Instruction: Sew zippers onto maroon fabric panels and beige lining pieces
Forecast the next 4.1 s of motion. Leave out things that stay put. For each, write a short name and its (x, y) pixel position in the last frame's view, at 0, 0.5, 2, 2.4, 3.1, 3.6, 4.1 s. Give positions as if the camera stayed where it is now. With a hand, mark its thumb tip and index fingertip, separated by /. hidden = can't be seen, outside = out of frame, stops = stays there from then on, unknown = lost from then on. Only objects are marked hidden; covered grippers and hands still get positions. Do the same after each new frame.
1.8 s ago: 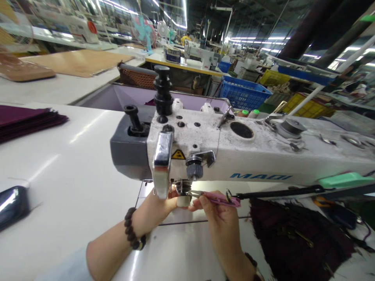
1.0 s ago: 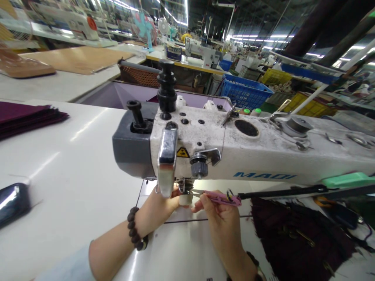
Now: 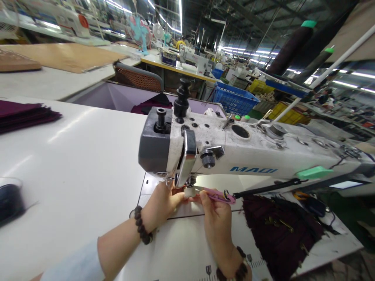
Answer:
pink thread snips: (216, 195) (217, 194) (218, 193) (225, 191) (233, 185) stops
metal bobbin case with bobbin: hidden hidden hidden (192, 196) outside outside hidden
left hand: (188, 194)/(190, 192) (191, 194)/(192, 189) (189, 195)/(189, 197) (192, 199)/(193, 197) outside/(169, 266) outside unknown
right hand: (201, 190)/(194, 193) (203, 190)/(198, 193) (207, 190)/(200, 198) (216, 187)/(208, 193) (201, 243)/(194, 221) outside outside

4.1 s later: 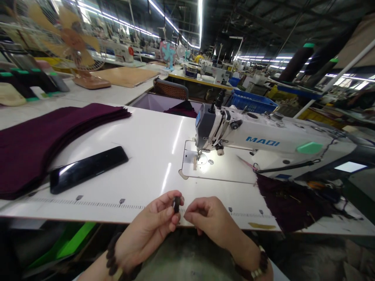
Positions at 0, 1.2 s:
metal bobbin case with bobbin: (176, 205) (172, 215)
left hand: (176, 209)/(180, 194) (168, 212)/(178, 205)
right hand: (184, 216)/(184, 221) (198, 192)/(200, 200)

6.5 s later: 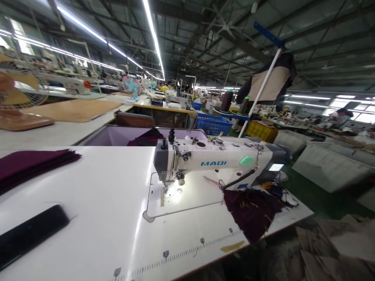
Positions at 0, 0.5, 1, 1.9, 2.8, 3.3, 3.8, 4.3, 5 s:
beige lining piece: hidden (204, 228) (186, 232) (203, 261) (196, 244) (187, 235) (180, 228) (178, 223) (182, 226)

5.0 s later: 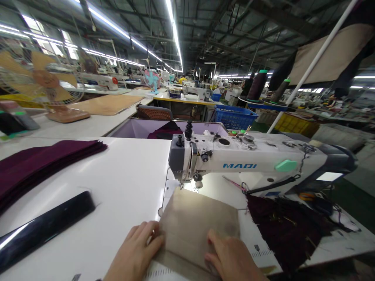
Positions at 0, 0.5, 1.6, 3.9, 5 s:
beige lining piece: (198, 230) (209, 234) (201, 229) hidden (203, 227)
left hand: (160, 241)/(164, 243) (174, 217)/(186, 211) (185, 253)/(195, 242) unknown
right hand: (213, 256)/(208, 245) (190, 262)/(181, 238) (185, 213)/(181, 195) (277, 197)/(271, 200) (185, 213)/(179, 205)

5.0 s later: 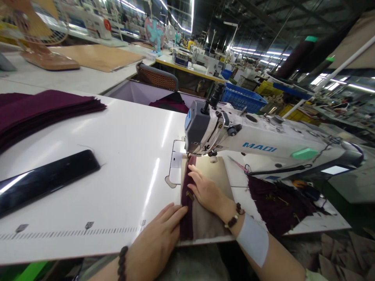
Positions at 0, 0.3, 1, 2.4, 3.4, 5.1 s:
beige lining piece: (208, 197) (212, 218) (211, 215) (213, 200) (214, 200) (212, 174)
maroon zipper: (188, 197) (191, 218) (189, 217) (193, 199) (192, 200) (190, 180)
right hand: (191, 183)/(185, 176) (194, 197)/(187, 181) (193, 200)/(185, 184) (196, 182)/(189, 168) (195, 182)/(188, 169) (192, 185)/(187, 172)

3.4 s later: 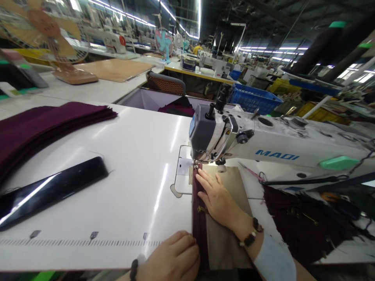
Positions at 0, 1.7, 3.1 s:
beige lining piece: (224, 215) (221, 183) (232, 210)
maroon zipper: (199, 212) (198, 188) hidden
maroon fabric panel with slit: hidden outside (165, 207)
left hand: (202, 260)/(203, 261) outside (188, 246)/(202, 226)
right hand: (202, 192)/(195, 177) (199, 193)/(194, 179) (203, 205)/(194, 190)

